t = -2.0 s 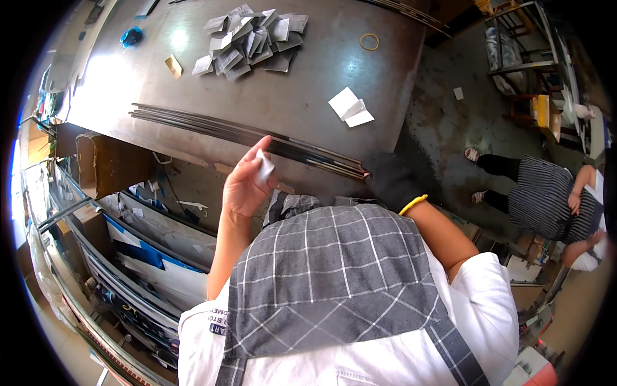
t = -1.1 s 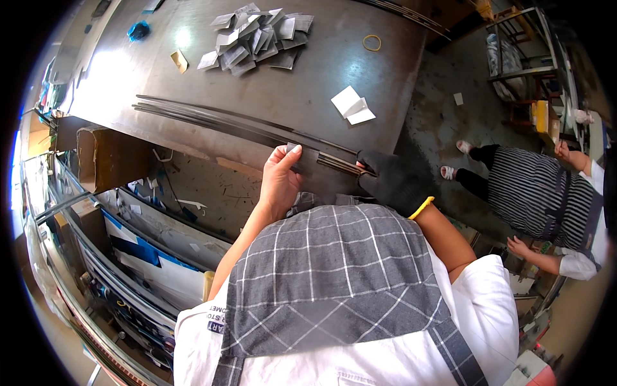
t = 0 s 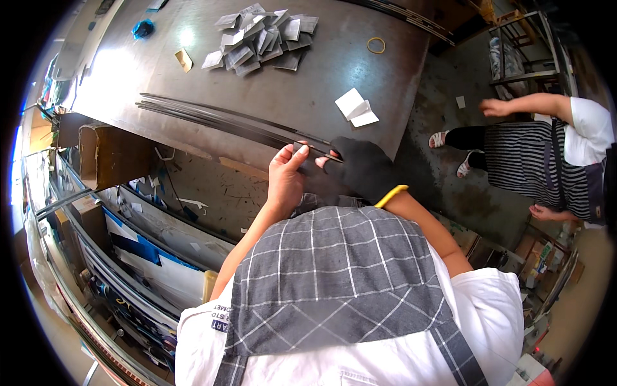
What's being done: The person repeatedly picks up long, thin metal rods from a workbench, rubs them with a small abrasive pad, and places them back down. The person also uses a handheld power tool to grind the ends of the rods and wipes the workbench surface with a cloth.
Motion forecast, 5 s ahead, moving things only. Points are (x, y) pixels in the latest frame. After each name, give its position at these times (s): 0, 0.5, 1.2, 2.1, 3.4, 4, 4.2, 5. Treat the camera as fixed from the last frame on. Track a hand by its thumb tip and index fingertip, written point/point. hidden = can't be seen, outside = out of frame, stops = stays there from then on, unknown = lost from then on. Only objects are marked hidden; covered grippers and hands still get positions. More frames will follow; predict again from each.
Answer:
long thin dark rod: (258, 133) (257, 134) (258, 136) (262, 146) (255, 132) stops
small dark gray square patch: (306, 158) (305, 160) (309, 160) (292, 160) hidden hidden hidden hidden
small dark gray square patch: hidden hidden hidden hidden hidden (298, 90) (275, 108) (283, 172)
left hand: (303, 147)/(304, 143) (304, 148)/(300, 156) (293, 143)/(304, 147) (281, 157)/(287, 149) (281, 76)/(282, 64) (288, 110)/(285, 106) (272, 127)/(268, 126) (285, 168)/(284, 166)
right hand: (327, 162)/(342, 158) (317, 158)/(338, 159) (331, 161)/(338, 163) (331, 182)/(327, 185) (338, 158)/(341, 153) (327, 98)/(331, 99) (351, 95)/(369, 92) (346, 174)/(352, 165)

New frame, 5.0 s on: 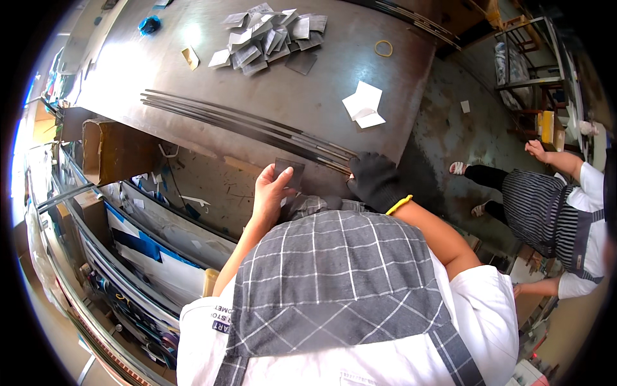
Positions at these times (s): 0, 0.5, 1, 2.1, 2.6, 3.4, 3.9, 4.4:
long thin dark rod: (260, 135) (261, 140) (261, 139) (254, 136) (244, 136) (260, 150) (258, 151) (250, 133)
small dark gray square patch: (288, 174) (294, 163) (302, 160) hidden hidden (294, 167) hidden hidden
left hand: (290, 169)/(289, 167) (288, 152)/(292, 154) (299, 150)/(303, 150) (302, 150)/(306, 154) (271, 148)/(286, 144) (284, 165)/(291, 158) (281, 160)/(286, 157) (304, 125)/(307, 129)
right hand: (351, 177)/(357, 168) (350, 174)/(356, 170) (347, 173)/(355, 170) (314, 173)/(324, 166) (346, 173)/(347, 163) (331, 186)/(331, 193) (331, 187)/(328, 187) (366, 148)/(364, 142)

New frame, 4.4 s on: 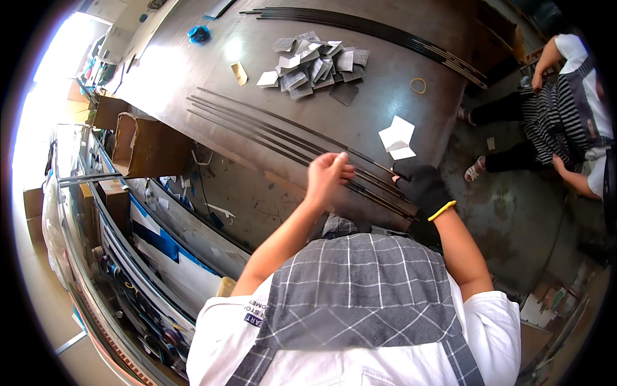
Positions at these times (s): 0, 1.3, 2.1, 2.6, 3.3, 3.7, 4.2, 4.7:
long thin dark rod: hidden (293, 153) (307, 162) stops
small dark gray square patch: hidden (331, 164) (316, 209) (337, 205) (339, 190) (340, 189) (341, 189) (345, 195)
left hand: (342, 152)/(344, 155) (326, 171)/(320, 171) (319, 201)/(318, 197) (334, 190)/(336, 192) (338, 179)/(341, 181) (338, 177)/(340, 180) (341, 178)/(343, 179) (346, 183)/(345, 187)
right hand: (396, 179)/(396, 173) (385, 154)/(400, 148) (397, 210)/(400, 206) (401, 219)/(406, 213) (402, 223)/(405, 215) (402, 222)/(406, 215) (399, 218)/(406, 214) (359, 192)/(373, 195)

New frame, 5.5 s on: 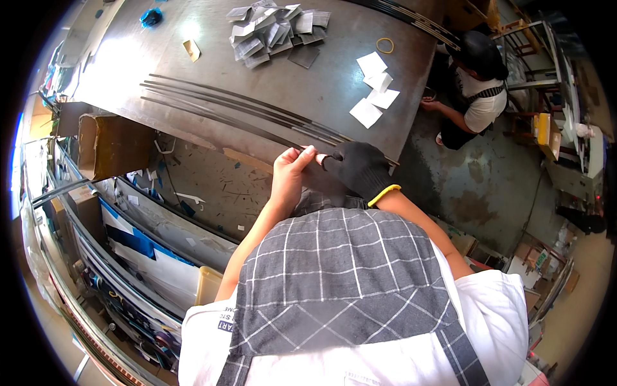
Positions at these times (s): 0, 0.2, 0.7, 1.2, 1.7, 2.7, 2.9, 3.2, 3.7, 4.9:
long thin dark rod: (268, 136) (271, 137) (271, 143) (266, 147) (266, 145) (253, 128) (265, 128) stops
long thin dark rod: hidden hidden hidden hidden hidden (264, 125) (264, 125) (264, 125) (264, 125) (264, 144)
small dark gray square patch: (312, 164) (315, 166) (306, 150) (295, 161) hidden hidden hidden hidden hidden hidden
small dark gray square patch: hidden hidden hidden hidden hidden (239, 60) (299, 94) (280, 107) (311, 163) (296, 169)
left hand: (310, 149)/(313, 151) (297, 143)/(310, 150) (290, 157)/(300, 150) (286, 158)/(291, 152) (283, 151)/(288, 150) (244, 54)/(243, 52) (289, 100)/(286, 96) (276, 128)/(272, 126) (308, 177)/(296, 155) (294, 159)/(293, 162)
right hand: (323, 160)/(341, 162) (339, 170)/(348, 172) (347, 183)/(349, 181) (335, 183)/(329, 180) (336, 178)/(330, 175) (350, 153)/(357, 152) (337, 133)/(343, 133) (360, 110)/(367, 117) (325, 162)/(332, 175) (349, 190)/(353, 181)

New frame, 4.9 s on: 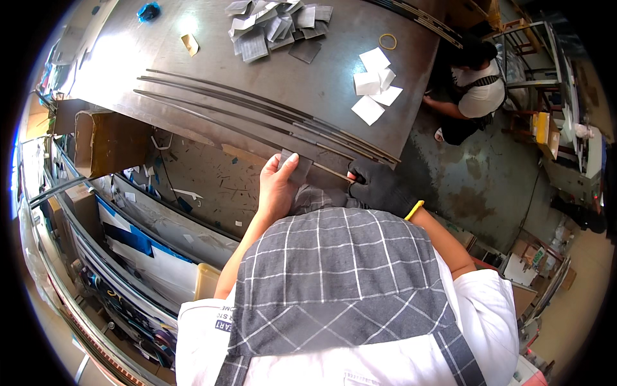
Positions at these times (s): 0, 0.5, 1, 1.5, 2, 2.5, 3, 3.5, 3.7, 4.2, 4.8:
small dark gray square patch: (296, 166) (296, 166) (297, 167) (303, 174) (300, 173) (300, 147) (297, 158) hidden hidden hidden hidden
left hand: (294, 155)/(293, 159) (295, 155)/(294, 158) (295, 156)/(297, 154) (298, 156)/(302, 158) (281, 149)/(296, 157) (282, 160)/(293, 152) (286, 157)/(291, 153) (281, 154)/(288, 152) (284, 151)/(290, 151) (285, 150)/(288, 156) (348, 117)/(361, 77)
right hand: (350, 187)/(354, 178) (351, 187)/(354, 177) (342, 183)/(351, 176) (312, 166)/(327, 166) (327, 175)/(335, 175) (341, 177)/(342, 174) (336, 179)/(335, 185) (337, 181)/(332, 180) (338, 176)/(333, 176) (352, 148)/(357, 149) (378, 90)/(382, 93)

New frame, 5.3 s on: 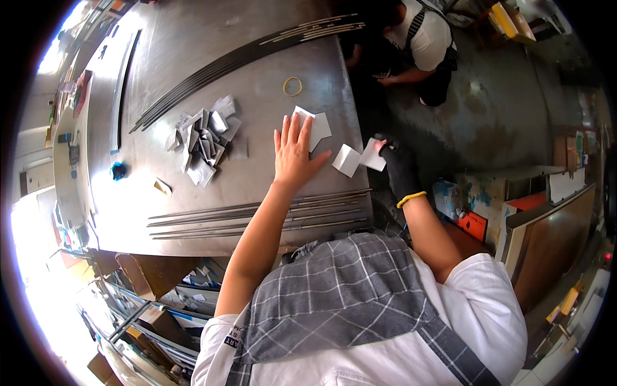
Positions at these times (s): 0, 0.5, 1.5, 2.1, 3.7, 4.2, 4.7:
white backing paper squares: (333, 143) (351, 151) (354, 154) (186, 288) hidden hidden hidden
left hand: (325, 153)/(309, 117) (356, 178)/(350, 145) (351, 151)/(348, 140) (193, 282)/(193, 274) (72, 308)/(66, 306) (66, 307)/(62, 311) (132, 270)/(128, 271)
right hand: (374, 143)/(375, 142) (363, 158)/(366, 148) (356, 149)/(353, 140) (186, 274)/(187, 272) (220, 273)/(230, 271) (229, 286)/(236, 285) (229, 273)/(236, 276)

